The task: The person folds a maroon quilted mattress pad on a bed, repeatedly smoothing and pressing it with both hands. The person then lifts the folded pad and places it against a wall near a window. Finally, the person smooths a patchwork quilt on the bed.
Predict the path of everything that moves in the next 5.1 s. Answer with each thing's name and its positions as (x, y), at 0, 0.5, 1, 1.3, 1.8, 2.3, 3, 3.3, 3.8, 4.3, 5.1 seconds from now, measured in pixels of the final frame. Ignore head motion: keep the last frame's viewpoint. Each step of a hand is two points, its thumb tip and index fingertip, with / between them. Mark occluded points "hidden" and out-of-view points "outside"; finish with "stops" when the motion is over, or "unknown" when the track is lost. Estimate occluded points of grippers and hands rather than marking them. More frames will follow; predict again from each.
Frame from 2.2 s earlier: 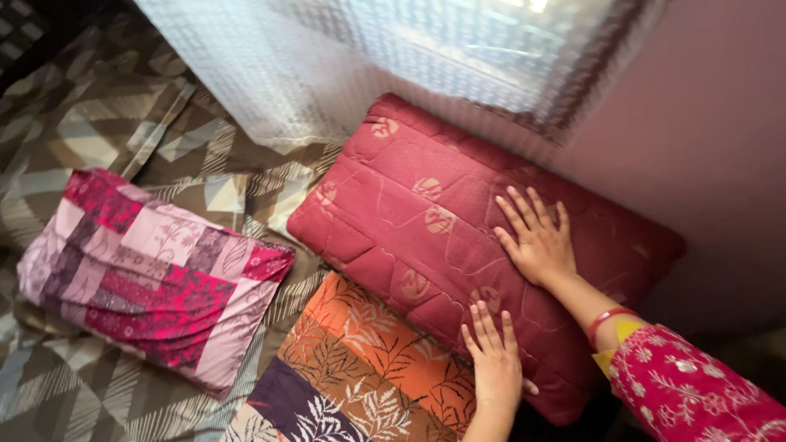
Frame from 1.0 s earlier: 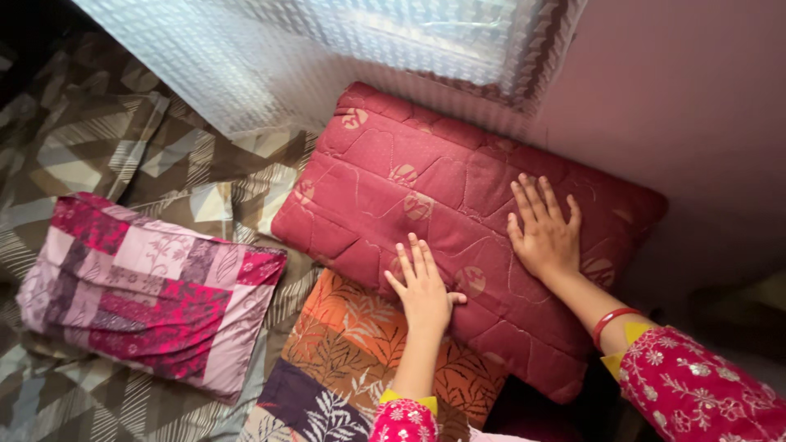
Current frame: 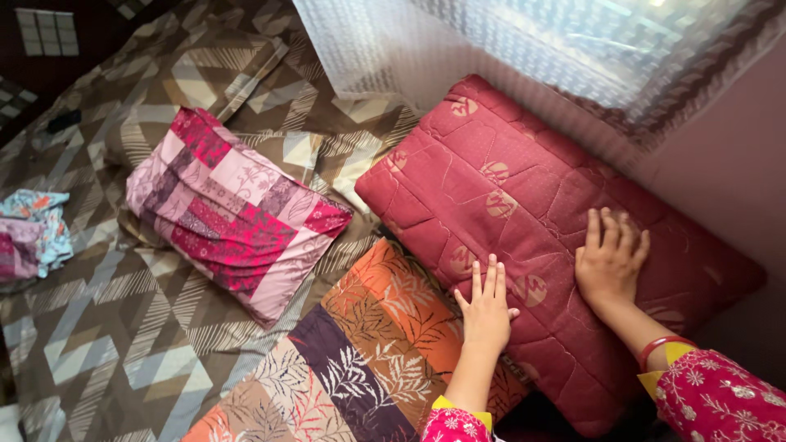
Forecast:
left hand: (517, 315)/(498, 263) (513, 317)/(498, 275) (491, 337)/(492, 300) (443, 349)/(432, 316) (362, 366)/(348, 341) (295, 384)/(272, 361) (190, 422)/(170, 412) (194, 436)/(176, 431) outside outside outside
right hand: (582, 246)/(591, 212) (565, 240)/(566, 206) (562, 233)/(567, 200) (549, 235)/(566, 201) (480, 245)/(506, 219) (381, 273)/(376, 248) (306, 293)/(290, 265) (298, 302)/(285, 275) (264, 333)/(251, 304) (258, 340)/(246, 306) (239, 342)/(224, 310)

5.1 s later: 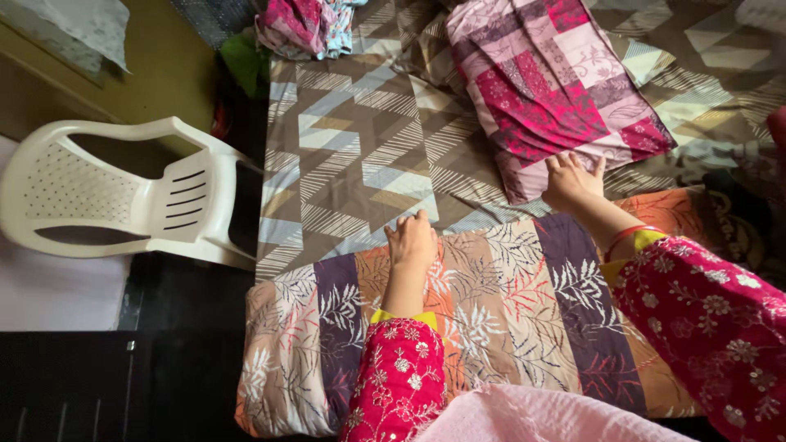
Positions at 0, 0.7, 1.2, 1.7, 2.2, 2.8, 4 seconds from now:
left hand: (433, 231)/(423, 220) (367, 226)/(363, 217) (384, 230)/(384, 225) (383, 227)/(382, 223) (339, 236)/(338, 231) (294, 255)/(296, 249) (325, 249)/(323, 238)
right hand: (552, 191)/(549, 157) (494, 220)/(505, 185) (506, 220)/(517, 188) (502, 210)/(509, 180) (470, 241)/(482, 216) (415, 260)/(426, 232) (432, 227)/(438, 200)

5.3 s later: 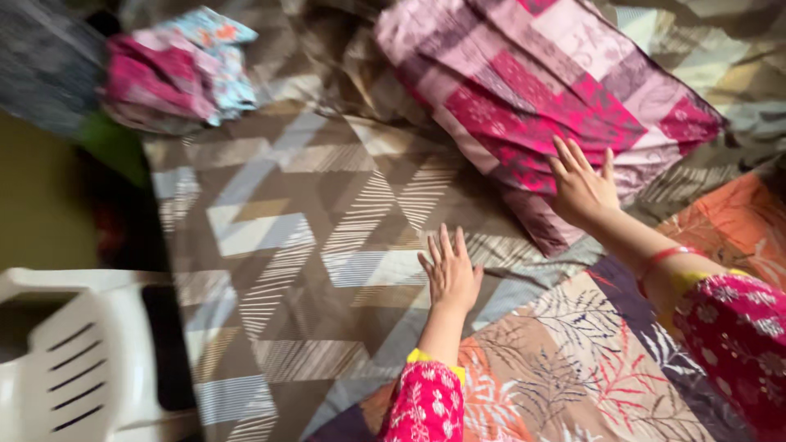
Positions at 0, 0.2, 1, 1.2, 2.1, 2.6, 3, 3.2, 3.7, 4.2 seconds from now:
pink patchwork pillow: (543, 96) (543, 96) (543, 96) (554, 112) (494, 196) (489, 188) (492, 194) (494, 195) (475, 253) (415, 342)
left hand: (481, 267)/(457, 229) (519, 244)/(488, 204) (555, 189)/(523, 148) (554, 182)/(490, 180) (461, 295)/(438, 279) (505, 233)/(481, 198) (484, 232)/(423, 219) (480, 234)/(410, 238) (442, 295)/(384, 289) (393, 389)/(333, 392)
right hand: (552, 198)/(551, 158) (545, 182)/(549, 138) (543, 155)/(568, 112) (542, 156)/(569, 113) (499, 184)/(515, 140) (494, 193)/(515, 150) (511, 176)/(561, 141) (518, 176)/(584, 153) (506, 236)/(550, 221) (462, 309)/(503, 288)

